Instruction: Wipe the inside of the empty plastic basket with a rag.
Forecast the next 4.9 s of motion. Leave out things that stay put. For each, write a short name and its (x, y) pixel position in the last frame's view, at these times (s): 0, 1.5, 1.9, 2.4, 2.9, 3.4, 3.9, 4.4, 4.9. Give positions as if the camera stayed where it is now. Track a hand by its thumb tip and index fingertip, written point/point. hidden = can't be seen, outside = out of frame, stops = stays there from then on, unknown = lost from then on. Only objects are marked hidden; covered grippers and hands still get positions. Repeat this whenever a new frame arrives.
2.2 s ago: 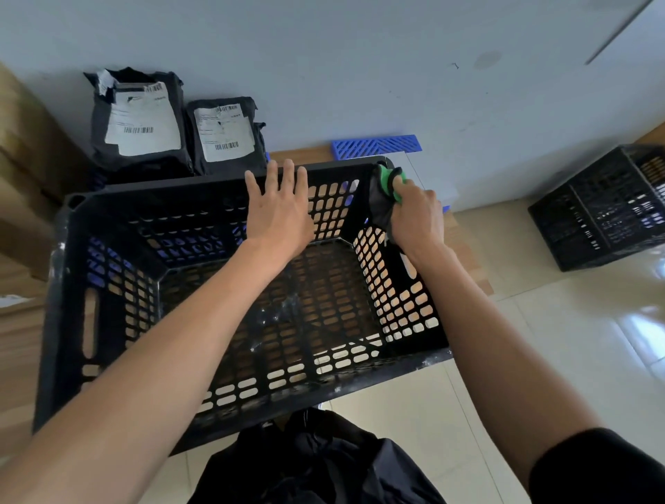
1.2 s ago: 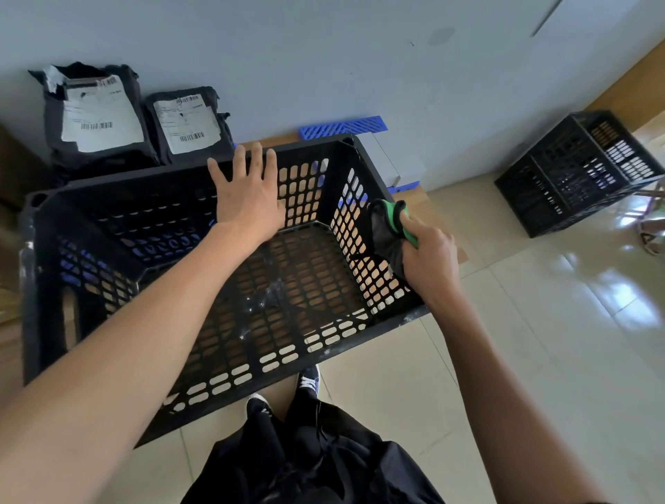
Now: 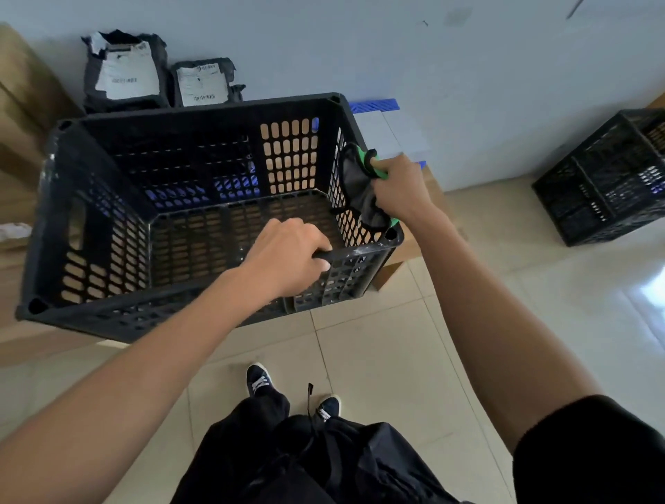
black plastic basket: (216, 216) (224, 229) (222, 231) (211, 231) (197, 233) (170, 244) (180, 239) (188, 235) (214, 227)
green and gray rag: (364, 183) (352, 242) (345, 245) (288, 253) (203, 272) (99, 295) (143, 287) (241, 269) (360, 244)
left hand: (328, 256)/(331, 244) (319, 256)/(319, 250) (275, 268)/(265, 246) (197, 288)/(191, 266) (91, 314)/(81, 294) (49, 333)/(37, 304) (52, 337)/(48, 302) (151, 323)/(142, 285) (223, 304)/(223, 273)
right hand: (386, 183)/(370, 167) (356, 260)/(349, 241) (346, 262)/(337, 243) (290, 275)/(280, 251) (208, 296)/(192, 273) (104, 316)/(86, 296) (158, 299)/(140, 287) (248, 280)/(239, 263) (368, 253)/(360, 238)

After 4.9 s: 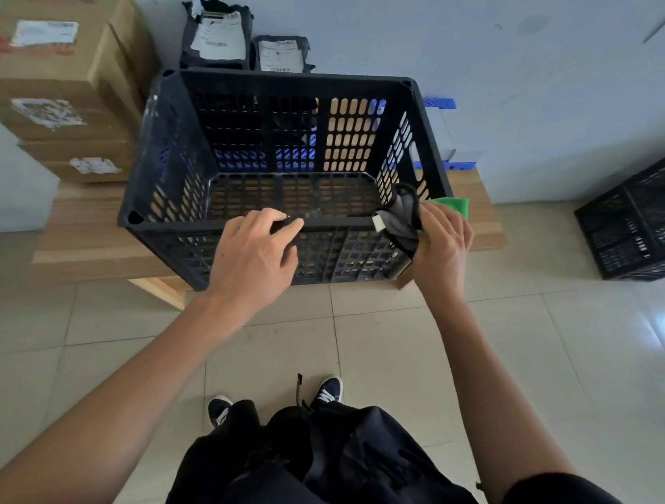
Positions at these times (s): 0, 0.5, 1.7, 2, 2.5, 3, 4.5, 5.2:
black plastic basket: (291, 175) (295, 177) (256, 178) (241, 178) (246, 165) (266, 164) (271, 149) (287, 150)
green and gray rag: (418, 214) (376, 215) (169, 218) (105, 212) (105, 204) (122, 184) (133, 148) (134, 149)
left hand: (286, 246)/(291, 219) (287, 244)/(293, 219) (119, 265)/(132, 255) (104, 270)/(123, 263) (102, 242)/(112, 240) (114, 195)/(111, 192) (108, 198)/(111, 192) (136, 178)/(125, 167)
right hand: (425, 223)/(418, 210) (375, 225)/(369, 206) (183, 237)/(161, 214) (145, 226)/(114, 202) (114, 200)/(98, 188) (119, 182)/(111, 178) (144, 146)/(127, 133) (140, 144)/(126, 128)

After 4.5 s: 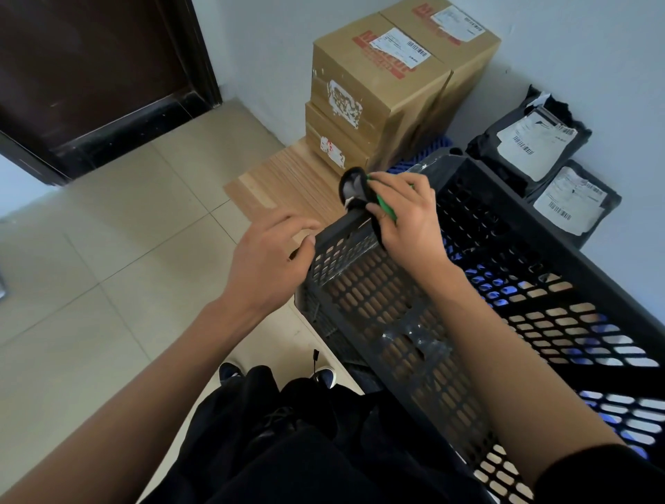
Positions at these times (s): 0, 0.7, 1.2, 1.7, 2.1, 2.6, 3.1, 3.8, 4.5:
black plastic basket: (478, 333) (491, 333) (490, 325) (494, 335) (493, 331) (479, 310) (474, 300) (466, 291) (464, 302)
green and gray rag: (366, 197) (366, 200) (439, 145) (393, 207) (456, 178) (432, 175) (407, 206) (410, 197) (399, 213)
left hand: (308, 235)/(315, 229) (343, 227)/(346, 209) (339, 227)/(344, 215) (340, 229)/(345, 214) (345, 227)/(351, 208) (386, 192)/(397, 174) (395, 189)/(412, 162) (389, 186)/(409, 163) (391, 184)/(410, 160)
right hand: (375, 203)/(375, 183) (374, 201)/(378, 180) (441, 155)/(447, 139) (397, 213)/(400, 202) (466, 191)/(477, 183) (425, 188)/(425, 185) (402, 216)/(397, 216) (402, 211)/(403, 202) (396, 232)/(393, 219)

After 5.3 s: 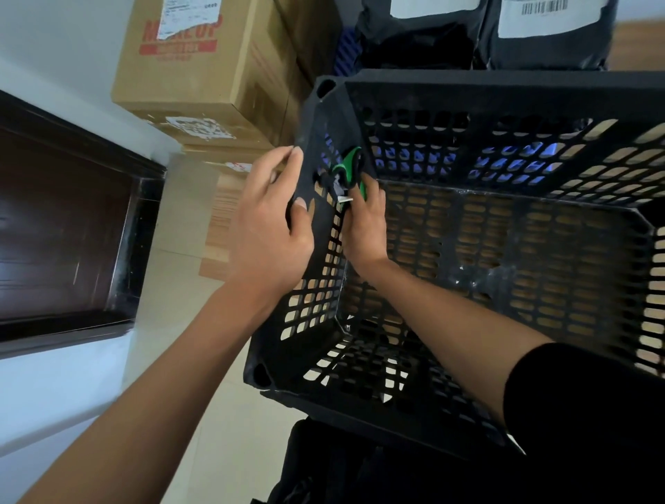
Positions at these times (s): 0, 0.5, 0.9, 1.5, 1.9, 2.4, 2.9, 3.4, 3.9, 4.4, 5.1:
black plastic basket: (478, 265) (481, 266) (470, 263) (471, 263) (475, 266) (458, 257) (457, 252) (460, 256) (457, 256) (459, 255) (462, 262)
green and gray rag: (349, 175) (350, 186) (328, 167) (353, 214) (338, 240) (380, 190) (365, 197) (356, 253) (366, 206) (357, 242) (365, 240)
right hand: (362, 215)/(352, 180) (356, 216)/(352, 193) (333, 204)/(325, 182) (355, 243)/(352, 230) (339, 264)/(330, 252) (395, 203)/(395, 194) (373, 209)/(377, 207) (374, 275)/(365, 266) (393, 200)/(377, 180) (365, 254)/(368, 250) (378, 270)/(365, 245)

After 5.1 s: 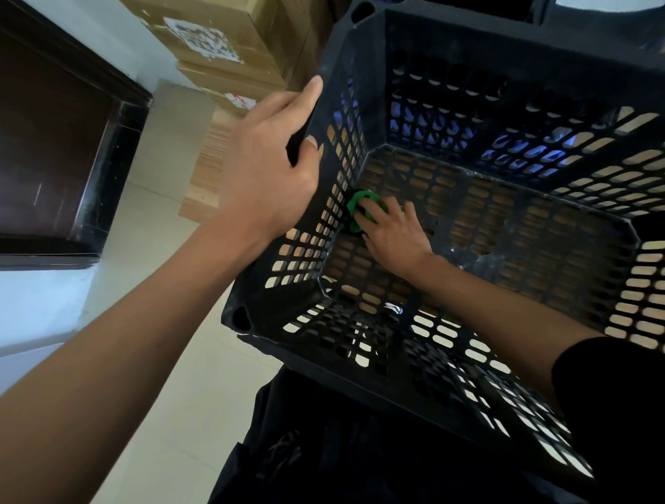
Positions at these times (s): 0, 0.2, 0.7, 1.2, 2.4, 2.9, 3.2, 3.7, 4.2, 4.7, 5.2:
green and gray rag: (362, 207) (362, 205) (370, 169) (355, 206) (348, 232) (374, 186) (379, 195) (382, 206) (374, 239) (371, 243) (385, 198)
right hand: (370, 239)/(361, 212) (376, 235)/(357, 209) (389, 187)/(377, 173) (356, 233)/(353, 232) (364, 245)/(347, 236) (388, 194)/(382, 168) (367, 205)/(373, 180) (360, 209)/(361, 208) (343, 252)/(339, 250) (353, 253)/(343, 242) (371, 188)/(366, 182)

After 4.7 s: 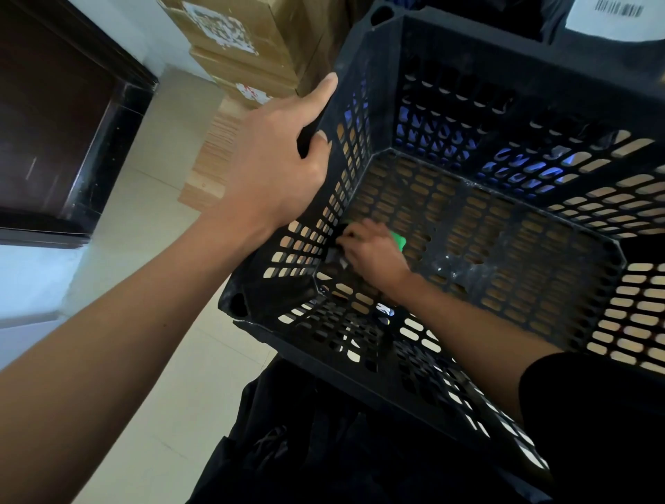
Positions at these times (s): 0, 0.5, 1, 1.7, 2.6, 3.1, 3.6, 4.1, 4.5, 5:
black plastic basket: (465, 245) (458, 245) (468, 252) (481, 257) (471, 262) (469, 265) (477, 267) (473, 275) (464, 270) (454, 263)
green and gray rag: (369, 244) (386, 201) (385, 247) (408, 201) (414, 181) (501, 221) (413, 179) (462, 198) (572, 249) (448, 198)
left hand: (321, 130)/(324, 72) (318, 129)/(321, 69) (319, 131)/(325, 73) (397, 253)/(387, 248) (376, 268)/(388, 231) (380, 270)/(389, 231) (378, 272)/(386, 232) (380, 273)/(386, 231) (381, 273)/(386, 231) (391, 266)/(385, 231)
right hand: (350, 253)/(341, 240) (372, 189)/(368, 183) (371, 236)/(364, 224) (423, 216)/(419, 193) (406, 188)/(401, 159) (515, 240)/(515, 205) (416, 210)/(412, 168) (474, 214)/(467, 185) (579, 280)/(600, 243) (462, 225)/(455, 192)

